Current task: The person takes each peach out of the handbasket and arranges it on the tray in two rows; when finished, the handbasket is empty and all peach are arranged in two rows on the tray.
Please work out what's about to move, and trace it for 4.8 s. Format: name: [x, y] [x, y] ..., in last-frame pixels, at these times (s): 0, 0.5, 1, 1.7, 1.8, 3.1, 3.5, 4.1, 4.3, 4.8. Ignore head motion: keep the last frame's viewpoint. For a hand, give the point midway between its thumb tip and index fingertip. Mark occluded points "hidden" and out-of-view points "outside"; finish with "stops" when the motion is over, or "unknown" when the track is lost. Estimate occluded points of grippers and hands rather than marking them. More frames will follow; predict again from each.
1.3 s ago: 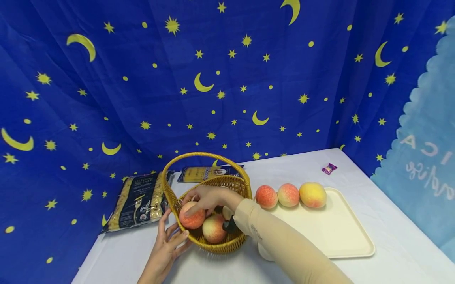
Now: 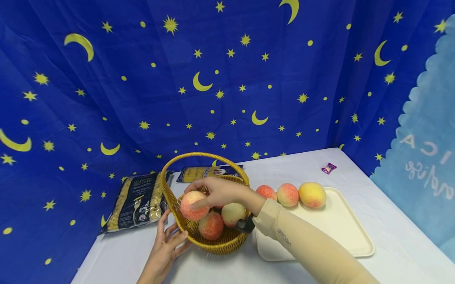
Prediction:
red and yellow peach: [195, 205] [205, 205] [237, 196] [298, 173] [309, 173] [339, 186] [338, 189] [336, 189] stops
right hand: [186, 202] [196, 200] [230, 192] [294, 169] [306, 168] [336, 180] stops

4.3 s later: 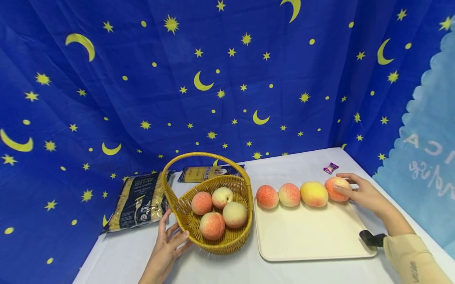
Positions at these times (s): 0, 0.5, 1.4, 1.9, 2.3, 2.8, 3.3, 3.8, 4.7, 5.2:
right hand: [335, 182] [336, 182] [331, 166] [318, 159] [310, 156] [284, 162] [249, 184] [220, 201] [198, 215] [201, 225]

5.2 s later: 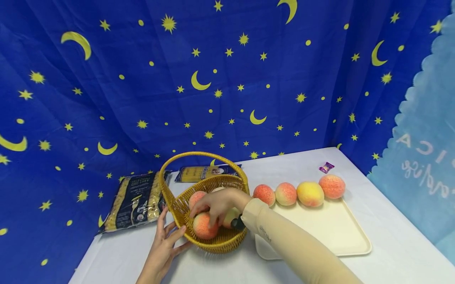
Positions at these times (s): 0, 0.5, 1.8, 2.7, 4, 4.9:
red-orange peach: [205, 226] [202, 226] [199, 225] [198, 220] [242, 213] [268, 209]
right hand: [199, 224] [197, 227] [197, 229] [194, 223] [237, 215] [262, 210]

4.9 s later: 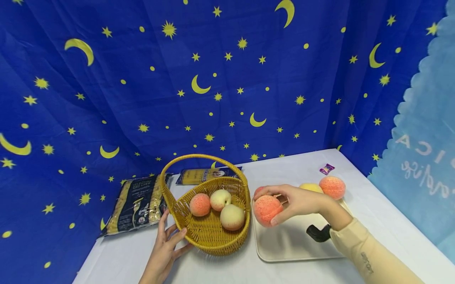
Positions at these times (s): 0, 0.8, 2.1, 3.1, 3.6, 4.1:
red-orange peach: [268, 211] [272, 215] stops
right hand: [261, 211] [266, 216] [265, 220] [267, 217] [267, 208] [224, 220]

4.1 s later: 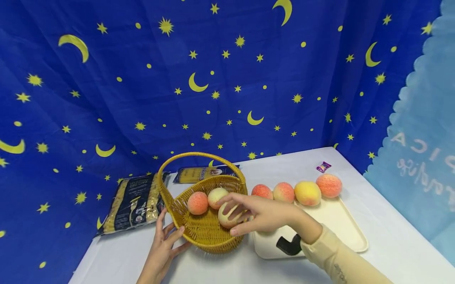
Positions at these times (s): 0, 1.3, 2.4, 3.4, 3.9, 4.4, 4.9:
cream and pink peach: [198, 203] [197, 204] [192, 216] [189, 203] [194, 196] [210, 196] [231, 201]
right hand: [223, 218] [186, 202] [184, 216] [183, 203] [188, 195] [205, 195] [225, 201]

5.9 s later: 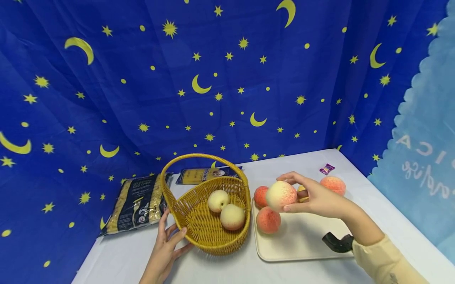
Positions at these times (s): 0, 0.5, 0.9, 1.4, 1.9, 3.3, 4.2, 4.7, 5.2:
cream and pink peach: [282, 197] [290, 199] [294, 207] [294, 214] [293, 214] [290, 217] [289, 221] [289, 221] hidden
right hand: [279, 196] [288, 198] [293, 206] [293, 211] [293, 213] [290, 215] [292, 202] [256, 208] [216, 209]

